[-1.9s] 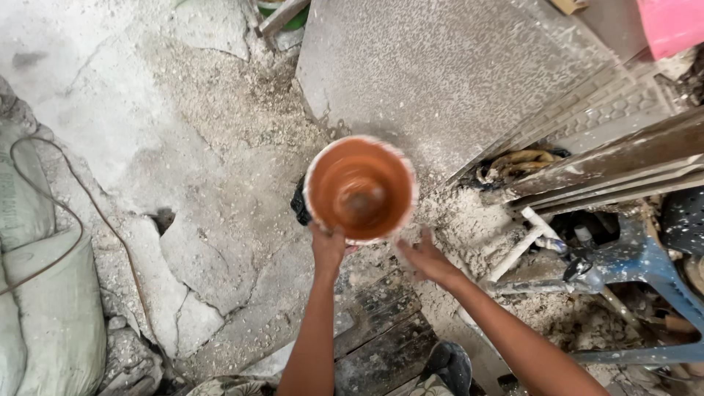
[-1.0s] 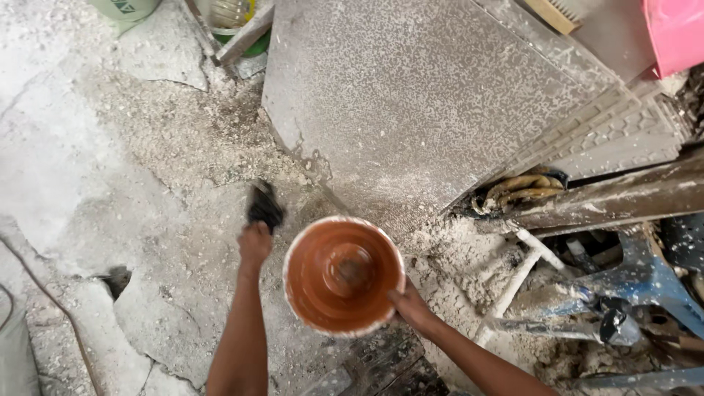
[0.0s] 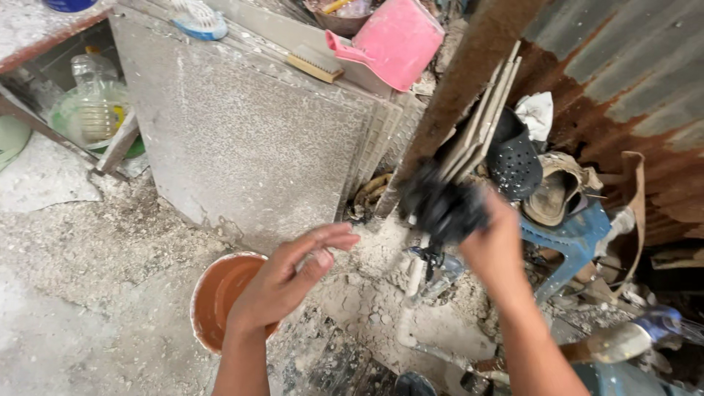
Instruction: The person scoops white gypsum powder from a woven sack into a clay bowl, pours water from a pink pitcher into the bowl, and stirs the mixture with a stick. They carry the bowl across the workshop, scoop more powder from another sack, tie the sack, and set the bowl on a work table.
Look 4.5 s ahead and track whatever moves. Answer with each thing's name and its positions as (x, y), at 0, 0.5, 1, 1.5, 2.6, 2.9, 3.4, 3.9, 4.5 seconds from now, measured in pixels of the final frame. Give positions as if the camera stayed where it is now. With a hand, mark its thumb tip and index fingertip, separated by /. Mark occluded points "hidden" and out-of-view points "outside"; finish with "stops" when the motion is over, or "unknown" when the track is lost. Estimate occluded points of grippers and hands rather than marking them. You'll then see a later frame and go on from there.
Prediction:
crumpled black plastic bag: (442, 206) (482, 121) (525, 115) (504, 129) stops
pink plastic pitcher: (394, 42) (394, 42) (394, 42) (394, 42) (397, 31) (304, 212) (389, 255) stops
black faucet handle: (430, 260) (430, 260) (430, 260) (430, 260) (430, 260) (423, 252) (413, 240) stops
left hand: (329, 259)/(351, 229) (368, 271)/(368, 247) (378, 262)/(372, 240) (373, 269)/(369, 252) (325, 74)/(341, 33) (313, 279)/(303, 265) (375, 288)/(369, 296) (372, 292)/(364, 298) (370, 292)/(365, 294)
right hand: (449, 213)/(453, 198) (508, 129)/(499, 125) (527, 131)/(534, 117) (503, 145)/(516, 142) (418, 293)/(418, 264) (408, 269)/(411, 253) (406, 245)/(407, 233) (425, 240)/(417, 226) (431, 245)/(415, 232)

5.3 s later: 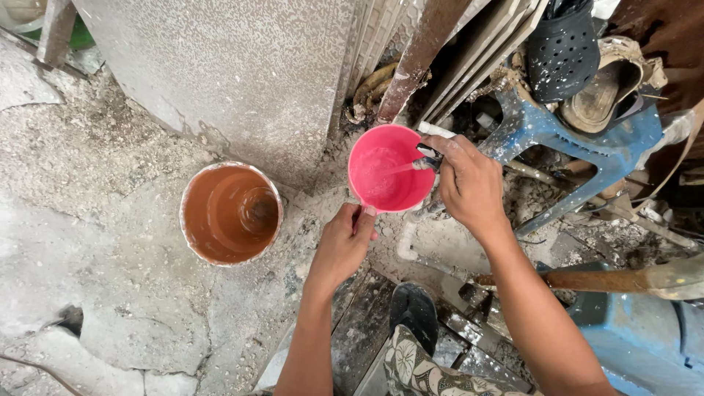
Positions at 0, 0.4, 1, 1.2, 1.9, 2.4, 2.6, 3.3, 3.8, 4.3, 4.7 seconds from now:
pink plastic pitcher: (392, 168) (384, 155) (391, 157) (390, 158) (392, 159) (380, 161) (375, 165) (385, 166) stops
left hand: (371, 209)/(367, 216) (364, 199)/(360, 207) (369, 200)/(366, 205) (368, 198)/(364, 202) (369, 199)/(369, 206) (362, 198)/(366, 208) (362, 201)/(365, 212) (368, 203)/(372, 218) (368, 198)/(371, 218) (368, 202)/(363, 217) (366, 202)/(361, 215)

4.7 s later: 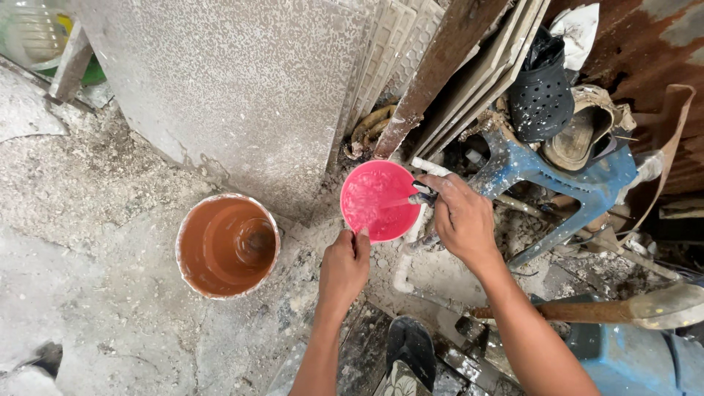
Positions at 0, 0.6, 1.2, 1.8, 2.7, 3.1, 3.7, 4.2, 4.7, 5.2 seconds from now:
right hand: (445, 197)/(423, 179) (446, 197)/(423, 178) (446, 196)/(423, 177) (445, 197)/(424, 179) (446, 196)/(423, 178) (446, 197)/(423, 179) (446, 198)/(424, 179) (448, 196)/(424, 181) (449, 195)/(426, 184) (458, 210)/(440, 219)

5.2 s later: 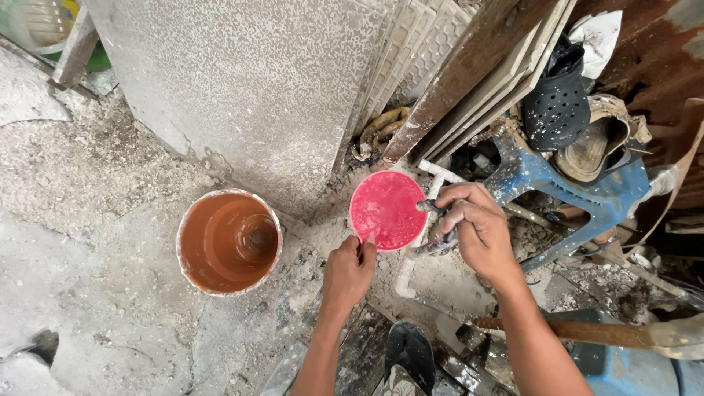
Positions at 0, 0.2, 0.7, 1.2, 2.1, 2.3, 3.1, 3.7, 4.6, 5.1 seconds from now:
pink plastic pitcher: (388, 210) (384, 209) (323, 211) (234, 252) (185, 300) (180, 306) (202, 278) (250, 194) (392, 205) (379, 198)
black faucet handle: (440, 208) (451, 216) (451, 216) (451, 216) (451, 216) (451, 216) (451, 216) (451, 216) (433, 198) (431, 194)
left hand: (369, 243)/(368, 259) (365, 244)/(363, 258) (314, 245)/(312, 263) (245, 285)/(247, 299) (212, 323)/(207, 342) (208, 326)/(204, 341) (235, 299)/(227, 305) (267, 235)/(257, 239) (380, 240)/(371, 249) (370, 236)/(366, 240)
right hand: (467, 219)/(448, 227) (470, 221)/(452, 229) (390, 270)/(384, 288) (298, 260)/(297, 262) (281, 250)/(285, 253) (279, 251)/(288, 258) (289, 259)/(300, 251) (488, 255)/(470, 235) (422, 193)/(426, 180) (429, 192)/(425, 183)

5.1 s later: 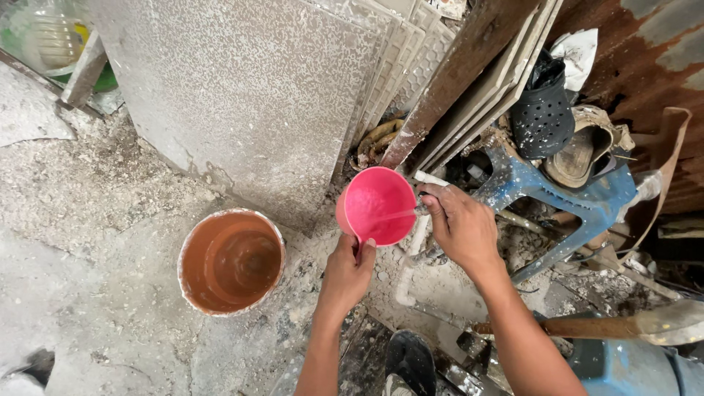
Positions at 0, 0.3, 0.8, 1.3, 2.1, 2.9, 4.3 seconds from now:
pink plastic pitcher: (377, 206) (376, 203) (386, 210) (386, 213) (380, 216) (380, 219) (384, 221)
black faucet handle: (427, 198) (425, 197) (428, 197) (427, 197) (429, 194) (429, 195) (442, 211)
left hand: (370, 242)/(365, 247) (369, 242)/(365, 248) (376, 244)/(371, 257) (375, 247)/(371, 261) (368, 249)/(367, 263) stops
right hand: (425, 197)/(421, 190) (429, 196)/(424, 187) (431, 195)/(428, 188) (432, 195)/(431, 191) (432, 196)/(433, 191) (430, 196)/(432, 191) (451, 223)/(446, 230)

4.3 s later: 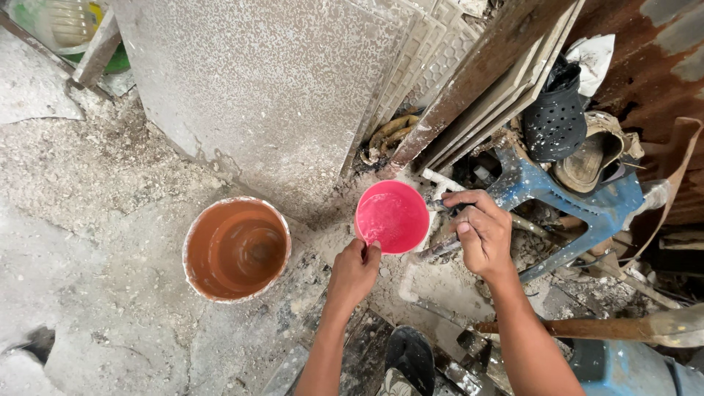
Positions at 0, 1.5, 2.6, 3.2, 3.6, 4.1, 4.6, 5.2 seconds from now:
orange clay-colored pot: (236, 250) (236, 250) (236, 250) (236, 250) (236, 250) (236, 249) (222, 248) (222, 248)
pink plastic pitcher: (392, 217) (387, 214) (391, 213) (384, 211) (288, 222) (201, 288) (203, 278) (254, 148)
left hand: (376, 246)/(374, 262) (371, 244)/(369, 259) (377, 245)/(375, 260) (368, 242)/(366, 256) (292, 262)/(289, 264) (233, 308)/(227, 312) (237, 301)/(230, 301) (273, 204)/(264, 188)
right hand: (462, 221)/(455, 227) (459, 229)/(448, 223) (433, 220)/(445, 212) (466, 233)/(466, 230) (384, 248)/(389, 238) (288, 271)/(288, 255) (306, 256)/(306, 261) (377, 252)/(365, 247)

